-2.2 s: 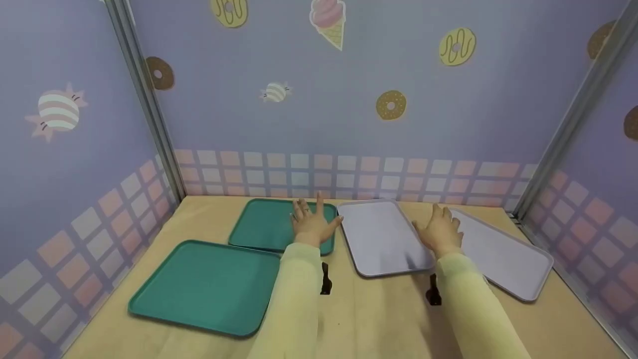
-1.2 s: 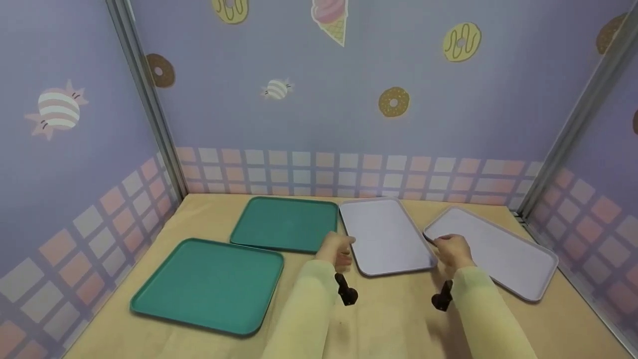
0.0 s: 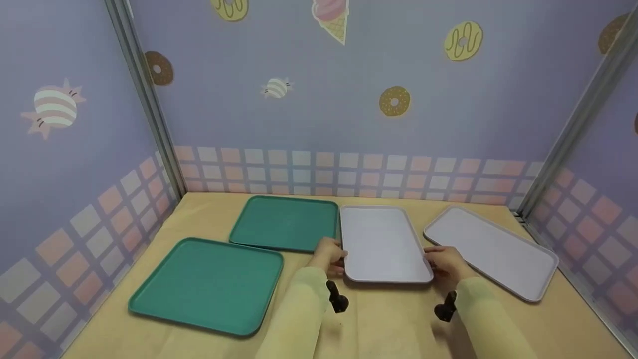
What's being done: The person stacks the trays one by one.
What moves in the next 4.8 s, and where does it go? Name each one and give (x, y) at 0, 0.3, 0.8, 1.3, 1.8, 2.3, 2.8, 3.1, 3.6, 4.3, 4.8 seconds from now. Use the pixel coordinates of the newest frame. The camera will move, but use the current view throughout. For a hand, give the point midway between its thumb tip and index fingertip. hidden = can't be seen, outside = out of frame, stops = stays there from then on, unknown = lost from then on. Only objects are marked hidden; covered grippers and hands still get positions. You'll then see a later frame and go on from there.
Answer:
pale lavender tray: (384, 243) (382, 246) (383, 254) (385, 275) (384, 286) stops
left hand: (340, 244) (339, 248) (337, 256) (337, 277) (339, 291) stops
right hand: (420, 251) (418, 256) (421, 266) (427, 289) (427, 301) (427, 302) (427, 302) (442, 288) (498, 271) (501, 283) (487, 299)

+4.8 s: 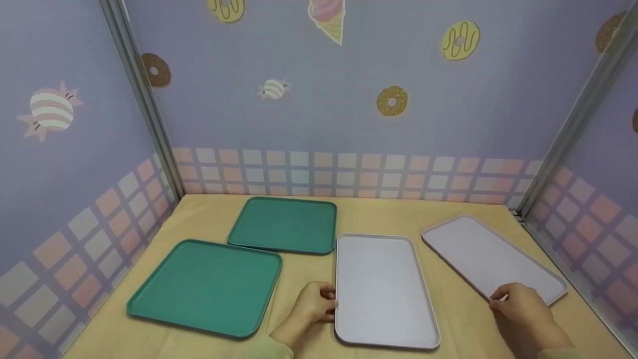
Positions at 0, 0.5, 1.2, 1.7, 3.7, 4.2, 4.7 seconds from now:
pale lavender tray: (492, 261) (493, 282) (489, 292) (488, 290) (491, 293) (489, 295) (481, 286)
left hand: (334, 293) (334, 293) (334, 293) (341, 280) (443, 292) (434, 290) (423, 282)
right hand: (486, 298) (465, 313) (447, 316) (484, 285) unknown

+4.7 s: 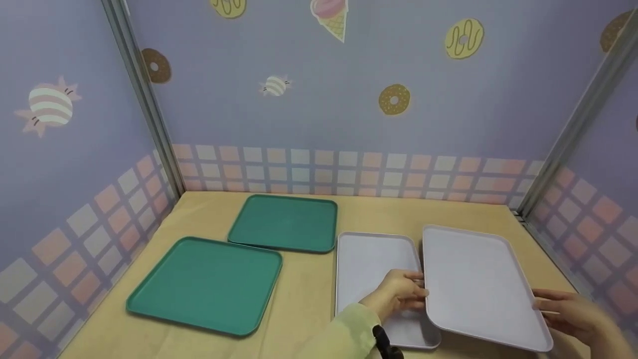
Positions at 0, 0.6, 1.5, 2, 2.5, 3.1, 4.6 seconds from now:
pale lavender tray: (481, 286) (441, 269) (386, 281) (385, 283) stops
left hand: (423, 282) (385, 269) (336, 286) (335, 291) (335, 293) (335, 294) (222, 277)

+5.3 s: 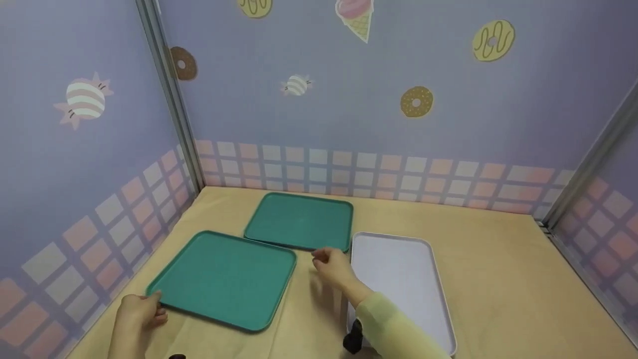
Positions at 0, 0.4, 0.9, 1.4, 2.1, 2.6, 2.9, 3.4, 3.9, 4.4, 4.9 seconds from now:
teal tray: (224, 279) (224, 278) (227, 281) (231, 290) (232, 290) (228, 298) (230, 295) (252, 283) (290, 276) (337, 271) (377, 275)
left hand: (152, 297) (162, 300) (161, 300) (162, 289) (171, 299) (166, 301) (171, 290) (195, 265) (234, 251) (279, 243) (322, 241)
right hand: (310, 254) (285, 276) (280, 292) (266, 323) (290, 272) (278, 284) (279, 285) (301, 266) (336, 265) (382, 266) (422, 278)

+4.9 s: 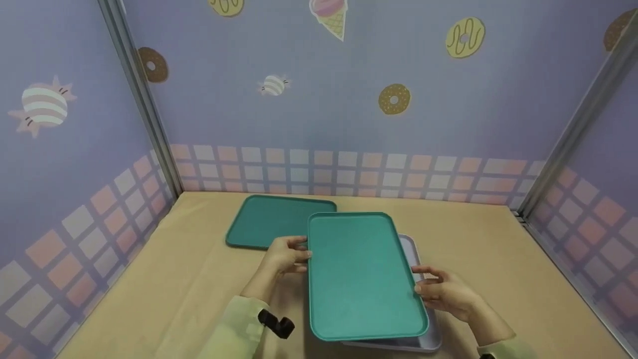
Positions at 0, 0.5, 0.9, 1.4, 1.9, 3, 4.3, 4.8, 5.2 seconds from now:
teal tray: (362, 273) (381, 281) stops
teal tray: (280, 221) (280, 221) (280, 221) (280, 221) (280, 221) (280, 221) (279, 229) (274, 244) (274, 245)
left hand: (305, 242) (327, 248) (330, 251) (332, 252) (333, 251) (334, 256) (298, 265) (265, 286) (228, 247)
right hand: (406, 273) (425, 284) (427, 289) stops

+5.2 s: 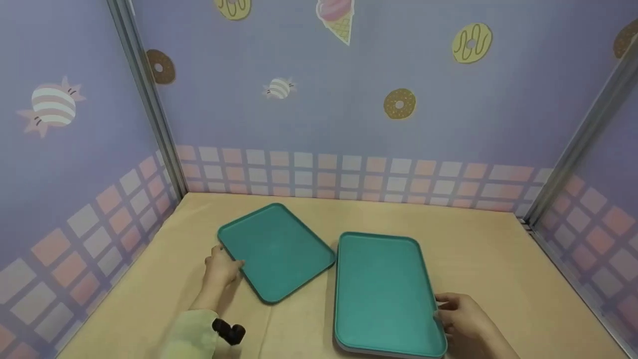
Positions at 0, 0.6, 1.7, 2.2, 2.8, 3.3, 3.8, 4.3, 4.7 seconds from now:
teal tray: (275, 249) (276, 250) (257, 285) (257, 284) (257, 284) (257, 285) (256, 281) (280, 266) (314, 262)
left hand: (231, 249) (231, 253) (211, 271) (211, 271) (210, 270) (209, 269) (209, 265) (232, 250) (264, 243)
right hand: (431, 301) (431, 302) (429, 290) (352, 248) (304, 263) (303, 270) (303, 269) (326, 255) (360, 254)

